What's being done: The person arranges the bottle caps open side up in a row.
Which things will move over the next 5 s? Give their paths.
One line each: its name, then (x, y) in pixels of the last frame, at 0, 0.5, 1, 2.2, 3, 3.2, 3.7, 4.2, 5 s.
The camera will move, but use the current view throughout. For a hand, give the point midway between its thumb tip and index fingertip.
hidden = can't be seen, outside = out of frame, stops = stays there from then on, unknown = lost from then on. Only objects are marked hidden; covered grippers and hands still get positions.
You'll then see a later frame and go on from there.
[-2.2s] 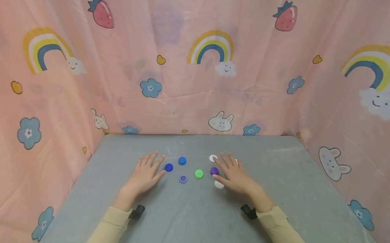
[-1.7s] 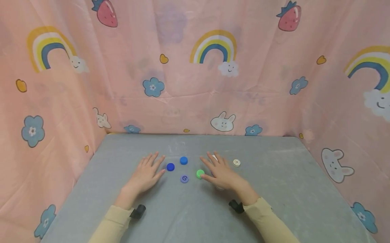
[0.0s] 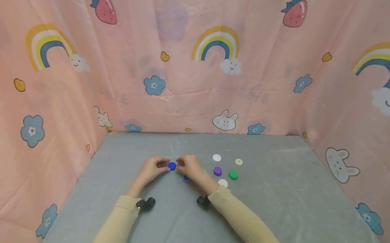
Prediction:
dark blue bottle cap: (172, 166) (173, 166) (173, 166) (173, 170) (169, 177) (168, 177) (169, 179) (166, 182) (161, 185)
left hand: (176, 165) (177, 166) (178, 166) (178, 170) (175, 176) (174, 176) (173, 177) (173, 181) (168, 184)
right hand: (182, 164) (181, 166) (181, 166) (180, 169) (177, 176) (176, 176) (176, 177) (174, 180) (169, 185)

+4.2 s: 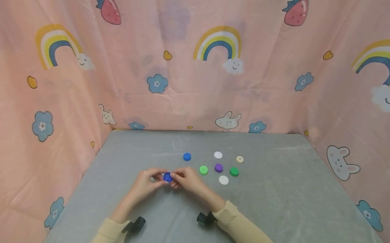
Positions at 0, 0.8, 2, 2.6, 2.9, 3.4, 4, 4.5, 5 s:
dark blue bottle cap: (168, 178) (162, 180) (150, 191) (148, 193) stops
left hand: (174, 176) (169, 180) (156, 189) (154, 192) (154, 194) (155, 191) (174, 177) (187, 171) (192, 173)
right hand: (175, 176) (171, 181) (160, 191) (159, 194) (159, 194) (160, 192) (178, 177) (190, 172) (196, 174)

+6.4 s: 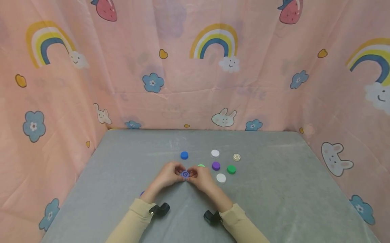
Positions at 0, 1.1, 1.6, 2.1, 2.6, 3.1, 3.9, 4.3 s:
translucent lavender-blue bottle cap: (185, 174) (182, 174) (181, 172) (182, 172) (181, 173) (181, 173) (170, 177) (166, 183)
left hand: (191, 174) (188, 174) (186, 170) (187, 170) (187, 172) (186, 173) (175, 176) (171, 182)
right hand: (193, 174) (188, 173) (188, 171) (190, 171) (189, 170) (187, 173) (177, 177) (173, 183)

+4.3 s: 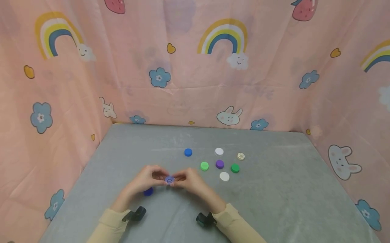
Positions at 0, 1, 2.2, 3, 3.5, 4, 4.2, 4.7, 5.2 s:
translucent lavender-blue bottle cap: (169, 180) (166, 189) (167, 193) stops
bright blue bottle cap: (188, 153) (188, 153) (188, 153) (188, 152) (189, 152) (189, 153) (188, 152) (186, 158) (186, 165)
left hand: (174, 179) (172, 188) (177, 172) (191, 152) (193, 153) (194, 154) (194, 153) (191, 158) (191, 165)
right hand: (177, 180) (174, 189) (183, 169) (196, 151) (196, 154) (195, 154) (195, 153) (192, 159) (193, 165)

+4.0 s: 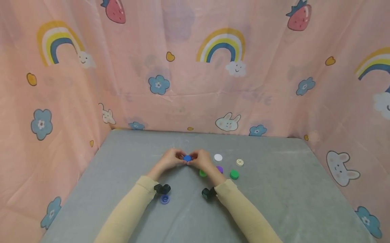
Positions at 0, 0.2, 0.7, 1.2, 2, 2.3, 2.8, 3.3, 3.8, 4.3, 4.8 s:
bright blue bottle cap: (188, 159) (187, 157) (185, 164) (184, 170) (185, 182) (185, 185) stops
left hand: (192, 159) (192, 158) (190, 164) (190, 171) (190, 183) stops
right hand: (194, 159) (194, 158) (191, 164) (191, 171) (191, 183) stops

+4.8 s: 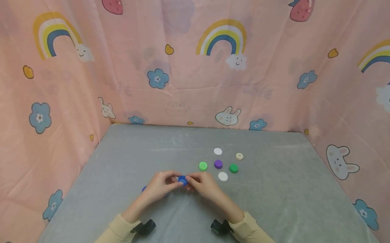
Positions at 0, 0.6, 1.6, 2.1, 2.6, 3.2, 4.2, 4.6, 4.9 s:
bright blue bottle cap: (183, 181) (182, 180) (181, 190) stops
left hand: (189, 179) (187, 180) (187, 190) (186, 190) (185, 190) (190, 178) (207, 163) (207, 165) (207, 167)
right hand: (190, 178) (189, 181) (189, 192) (188, 193) (188, 192) (192, 185) (211, 167) stops

